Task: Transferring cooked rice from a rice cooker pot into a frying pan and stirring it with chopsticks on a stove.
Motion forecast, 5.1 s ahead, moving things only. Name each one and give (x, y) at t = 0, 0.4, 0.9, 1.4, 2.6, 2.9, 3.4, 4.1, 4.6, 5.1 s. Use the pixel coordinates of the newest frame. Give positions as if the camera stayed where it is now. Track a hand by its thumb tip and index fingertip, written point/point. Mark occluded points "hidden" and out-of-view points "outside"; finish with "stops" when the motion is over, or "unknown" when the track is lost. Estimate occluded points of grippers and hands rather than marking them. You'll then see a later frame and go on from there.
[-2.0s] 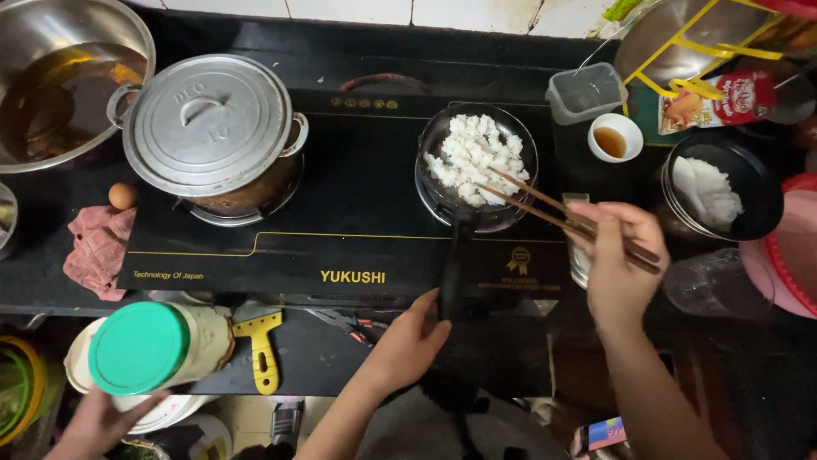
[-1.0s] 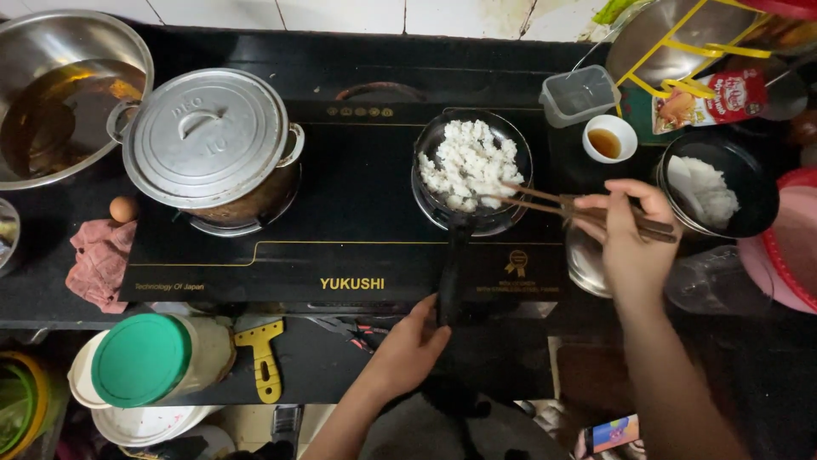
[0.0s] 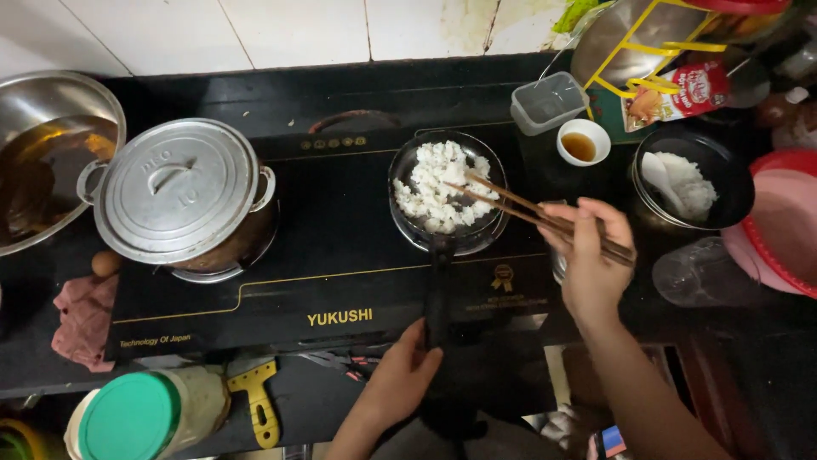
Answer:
wooden chopsticks: (543, 220) (517, 234) (518, 234) (510, 232) (504, 196) (513, 225) (544, 213) (516, 221) (521, 218) (537, 233)
right hand: (581, 211)/(580, 206) (535, 236)/(528, 242) (540, 236)/(537, 241) (533, 235)/(529, 242) (531, 189)/(530, 189) (537, 213)/(540, 214) (583, 211)/(583, 204) (538, 217)/(533, 223) (552, 222)/(546, 229) (565, 231)/(563, 238)

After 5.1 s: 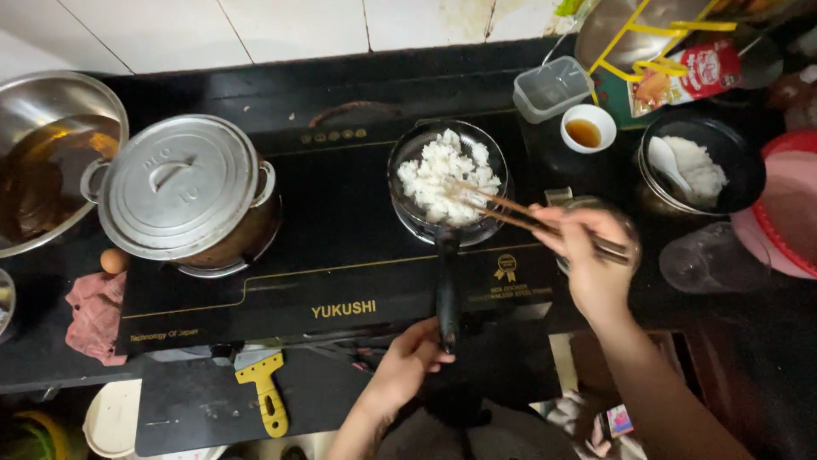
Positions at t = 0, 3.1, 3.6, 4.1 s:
wooden chopsticks: (539, 222) hidden (548, 219) (512, 268)
black stove knob: hidden (237, 349) (226, 365) (227, 361)
left hand: (431, 345)/(445, 323) (259, 340)/(242, 335) (239, 362)/(235, 352) (238, 357)/(237, 348)

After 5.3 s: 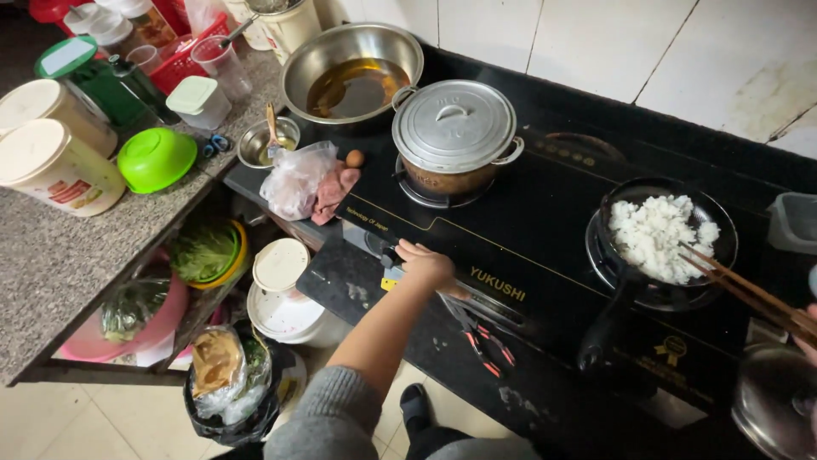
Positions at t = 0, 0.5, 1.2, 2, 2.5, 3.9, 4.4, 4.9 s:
wooden chopsticks: (760, 300) (802, 331) (764, 294) (769, 264) (763, 294) (729, 316) (687, 294) (733, 283)
left hand: (473, 303)/(420, 248) (456, 288)/(416, 245) (466, 283)/(423, 256) (464, 283)/(425, 260) (471, 282)/(422, 255) (613, 334)/(615, 338) stops
right hand: (810, 312)/(794, 289) outside (786, 286)/(780, 272) (774, 254)/(766, 250) (784, 273)/(759, 269) (750, 351)/(706, 342) (679, 329)/(669, 343) (742, 317)/(723, 335)

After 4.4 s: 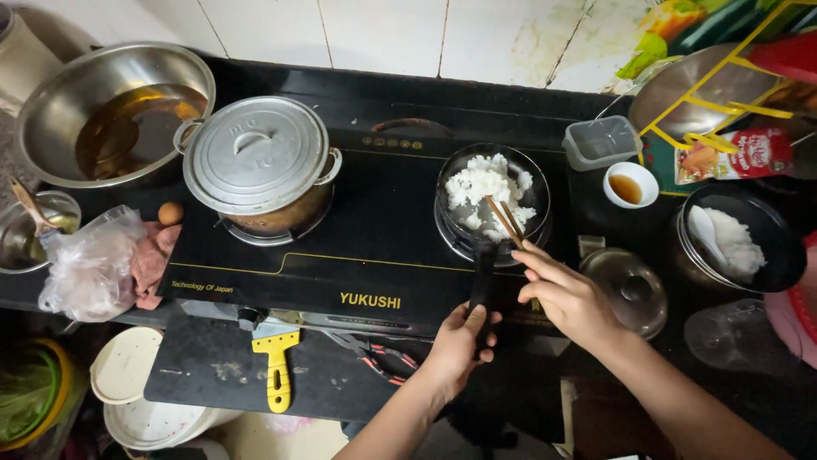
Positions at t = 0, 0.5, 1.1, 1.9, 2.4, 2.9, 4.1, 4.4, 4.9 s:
wooden chopsticks: (523, 249) (550, 231) (528, 255) (502, 262) (525, 224) (517, 237) (526, 251) (515, 261) (557, 242)
right hand: (527, 283)/(524, 298) (565, 258)/(556, 280) (543, 286)/(530, 304) (517, 285)/(509, 302) (530, 257)/(520, 269) (524, 271)/(514, 285) (536, 284)/(527, 300) (528, 293)/(518, 312) (562, 270)/(551, 288)

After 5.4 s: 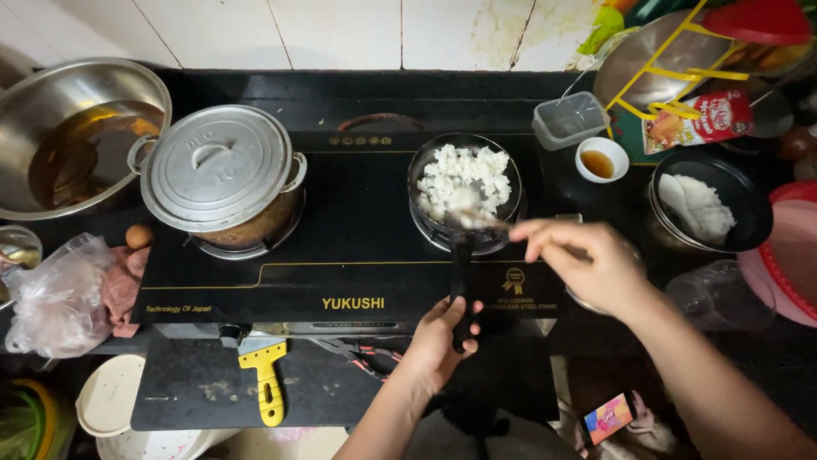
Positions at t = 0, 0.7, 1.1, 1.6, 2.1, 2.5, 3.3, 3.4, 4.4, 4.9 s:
wooden chopsticks: (521, 233) (568, 199) (551, 200) (524, 202) (490, 227) (500, 238) (511, 239) (516, 218) (485, 232) (495, 225)
right hand: (543, 241)/(534, 260) (573, 197)/(552, 209) (562, 199)/(538, 215) (556, 197)/(560, 202) (524, 242)/(524, 253) (524, 255)/(518, 257) (520, 262)/(503, 251) (521, 254)/(503, 246) (504, 261)/(484, 255) (506, 255)/(487, 250)

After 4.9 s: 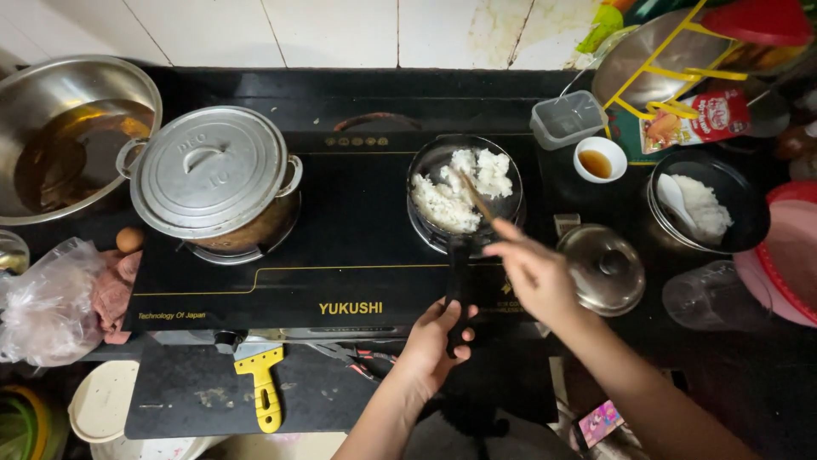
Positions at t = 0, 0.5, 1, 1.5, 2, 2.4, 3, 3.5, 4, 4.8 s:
wooden chopsticks: (498, 227) (504, 234) (531, 235) (562, 215) (564, 241) (563, 252) (556, 228) (550, 223) (528, 229) (540, 230)
left hand: (459, 301)/(458, 303) (456, 301)/(453, 304) (444, 300)/(442, 303) stops
right hand: (508, 258)/(490, 252) (521, 269)/(505, 264) (553, 252)/(544, 248) (591, 222)/(583, 213) (595, 247)/(586, 244) (593, 253)/(586, 257) (580, 241)/(573, 244) (582, 235)/(575, 238) (565, 236)/(559, 238) (563, 236)/(556, 239)

